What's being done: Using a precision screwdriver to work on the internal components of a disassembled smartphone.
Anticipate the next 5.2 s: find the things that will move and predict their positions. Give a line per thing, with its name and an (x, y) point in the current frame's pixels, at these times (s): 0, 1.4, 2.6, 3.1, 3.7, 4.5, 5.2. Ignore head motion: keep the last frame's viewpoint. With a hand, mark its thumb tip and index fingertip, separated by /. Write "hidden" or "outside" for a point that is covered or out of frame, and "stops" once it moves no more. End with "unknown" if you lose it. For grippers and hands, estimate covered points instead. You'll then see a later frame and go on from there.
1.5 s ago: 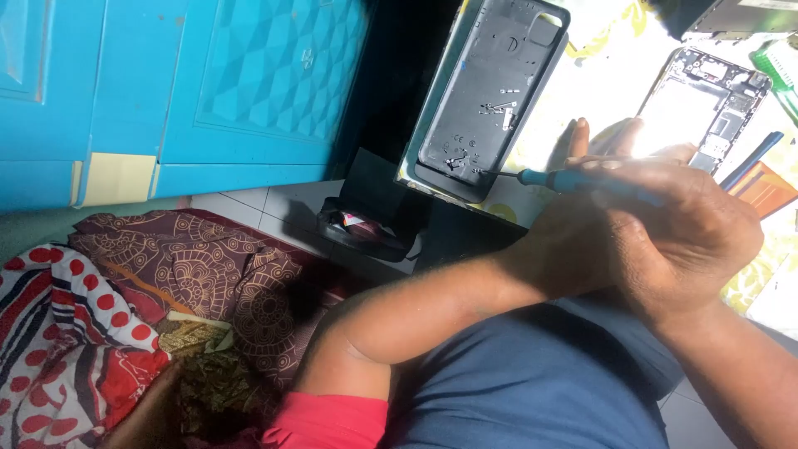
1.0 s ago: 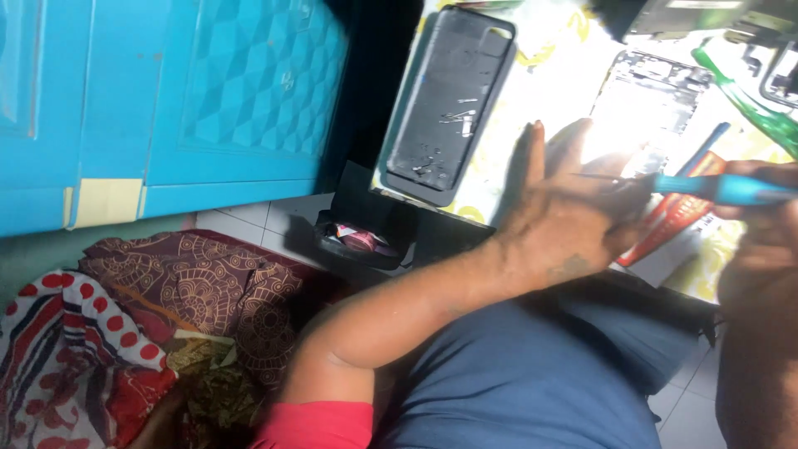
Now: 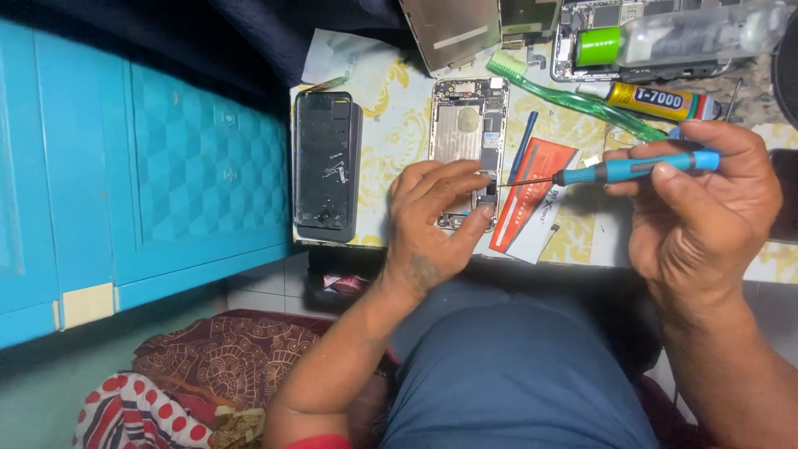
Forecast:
blue precision screwdriver: (623, 170) (603, 167) (599, 196) (587, 166) (563, 160) (574, 159) (581, 165)
left hand: (483, 214)/(485, 183) (482, 202)/(487, 202) (441, 196)/(448, 195) (449, 172)/(451, 164) (447, 162)/(460, 148) (457, 177)/(453, 157) (471, 185)/(469, 173)
right hand: (660, 175)/(696, 127) (639, 167)/(666, 118) (641, 207)/(683, 156) (619, 170)/(645, 133) (588, 159)/(606, 127) (607, 164)/(632, 122) (613, 171)/(642, 126)

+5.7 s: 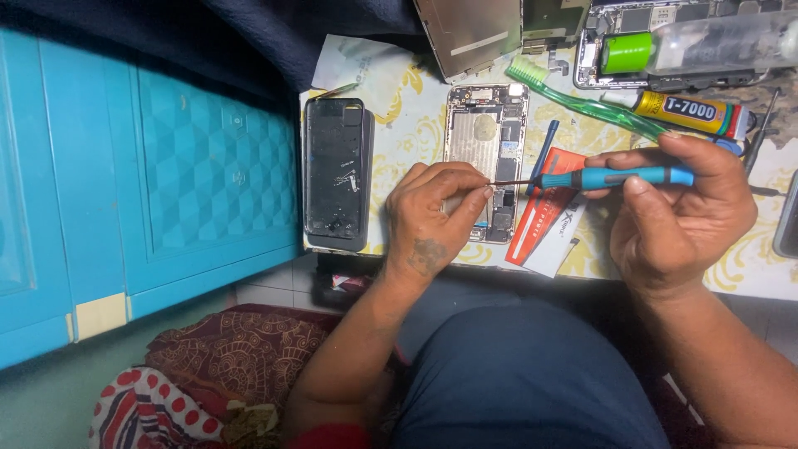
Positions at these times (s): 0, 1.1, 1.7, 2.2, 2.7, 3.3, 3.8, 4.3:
blue precision screwdriver: (601, 178) (597, 183) (591, 194) (606, 192) (616, 191) (599, 192) (600, 185) (610, 184)
left hand: (482, 192)/(483, 187) (483, 192)/(482, 189) (485, 196)/(488, 196) (491, 198)/(491, 184) (507, 216)/(501, 188) (509, 214)/(502, 185) (506, 210)/(504, 184) (506, 210)/(493, 183)
right hand: (633, 186)/(671, 141) (631, 190)/(665, 142) (612, 194)/(648, 148) (640, 195)/(679, 142) (640, 195)/(672, 154) (617, 195)/(633, 158) (624, 191)/(639, 148) (637, 184)/(666, 146)

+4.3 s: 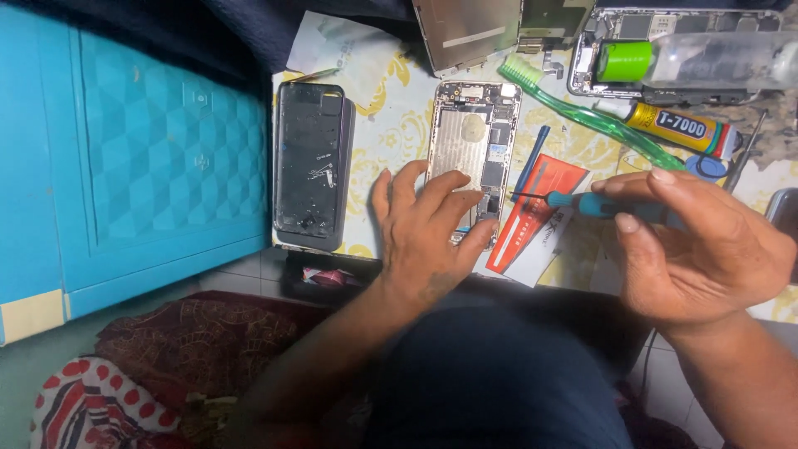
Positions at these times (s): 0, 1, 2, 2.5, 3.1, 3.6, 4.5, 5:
blue precision screwdriver: (598, 205) (590, 210) (592, 218) (587, 228) (591, 236) (596, 245) stops
left hand: (491, 222)/(479, 193) (492, 221)/(481, 203) (451, 219)/(479, 206) (454, 211)/(481, 208) (477, 204)/(488, 205) (472, 205)/(495, 184) (476, 208)/(490, 202) (476, 209)/(469, 207)
right hand: (626, 206)/(659, 171) (622, 216)/(653, 173) (624, 220)/(665, 181) (618, 228)/(653, 187) (620, 236)/(659, 198) (627, 245)/(665, 206) (626, 236)/(665, 200) (629, 242)/(666, 207)

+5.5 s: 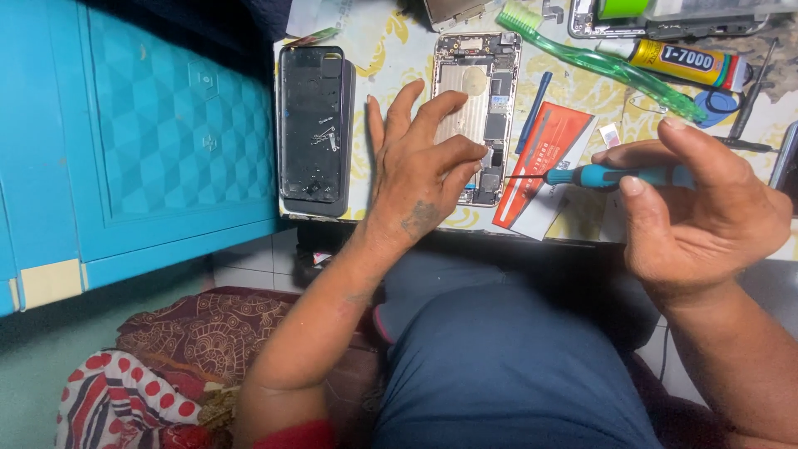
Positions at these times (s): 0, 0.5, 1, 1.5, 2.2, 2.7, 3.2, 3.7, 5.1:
blue precision screwdriver: (602, 177) (606, 176) (605, 176) (604, 179) (595, 156) (598, 136) (610, 138) (606, 140) (603, 139)
left hand: (474, 166)/(479, 159) (494, 172)/(477, 159) (498, 178)/(478, 166) (485, 172)/(474, 156) (474, 156)/(475, 150) (478, 153)/(471, 137) (478, 153)/(474, 131) (473, 150)/(473, 136) (483, 176)/(475, 151)
right hand: (634, 175)/(671, 122) (637, 173)/(675, 121) (637, 173)/(676, 121) (633, 176)/(670, 124) (624, 154)/(664, 95) (635, 142)/(684, 82) (649, 144)/(700, 76) (647, 150)/(697, 86) (639, 140)/(690, 80)

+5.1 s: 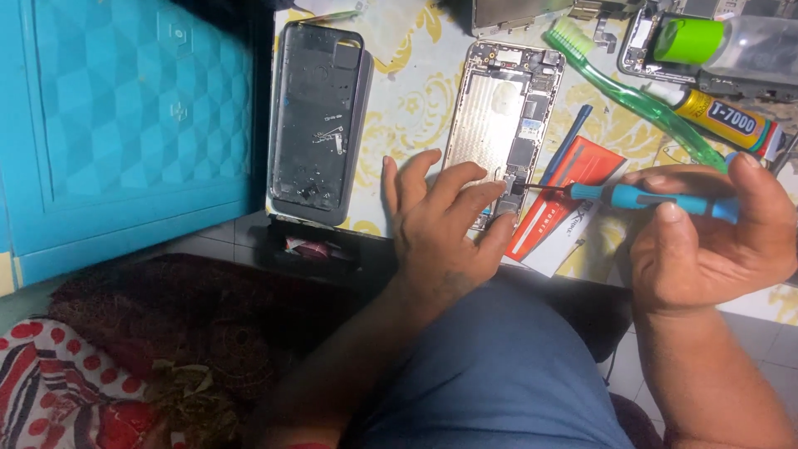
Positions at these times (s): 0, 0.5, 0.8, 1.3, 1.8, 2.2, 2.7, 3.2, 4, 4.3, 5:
blue precision screwdriver: (636, 198) (637, 203) (633, 208) (614, 214) (620, 210) (615, 197) (612, 188) (603, 200) (545, 240) (539, 231) (547, 237)
left hand: (505, 216)/(501, 189) (504, 218)/(504, 191) (505, 222)/(506, 192) (506, 218)/(507, 190) (508, 219)/(509, 192) (508, 217)/(509, 193) (507, 217)/(508, 194) (506, 218)/(507, 194) (514, 227)/(510, 199) (518, 231)/(509, 200) (520, 231)/(497, 203)
right hand: (670, 204)/(747, 163) (671, 206)/(748, 169) (666, 212)/(748, 174) (645, 218)/(717, 175) (654, 211)/(731, 162) (654, 195)/(717, 139) (644, 182)/(711, 123) (636, 195)/(691, 146) (573, 251)/(549, 216) (576, 242)/(540, 196) (521, 246)/(476, 219)

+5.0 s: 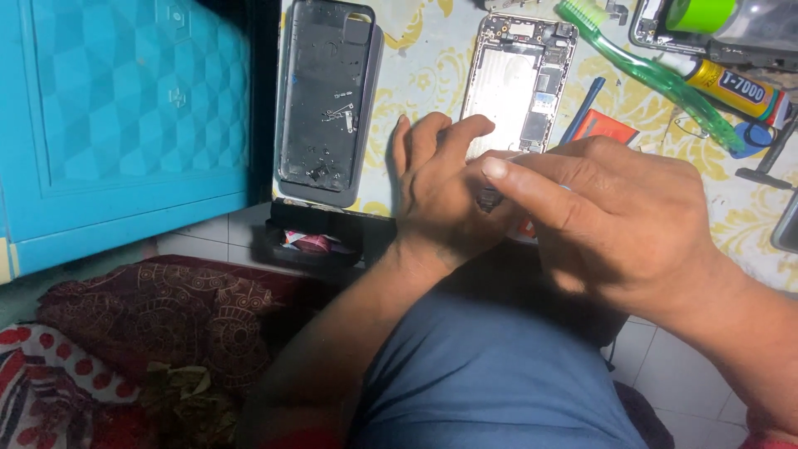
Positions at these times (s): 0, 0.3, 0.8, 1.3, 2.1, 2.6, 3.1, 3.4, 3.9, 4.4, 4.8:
blue precision screwdriver: (564, 183) (569, 185) (576, 188) (574, 190) (596, 183) (587, 179) hidden hidden hidden hidden hidden
right hand: (537, 195)/(493, 162) (553, 225)/(493, 160) (557, 189)/(509, 166) (557, 200)/(508, 172) (560, 202)/(521, 164) (567, 208)/(517, 160) (556, 190)/(519, 167) (575, 208)/(514, 161) (575, 212)/(519, 159) (563, 211)/(516, 161) (559, 212)/(521, 158)

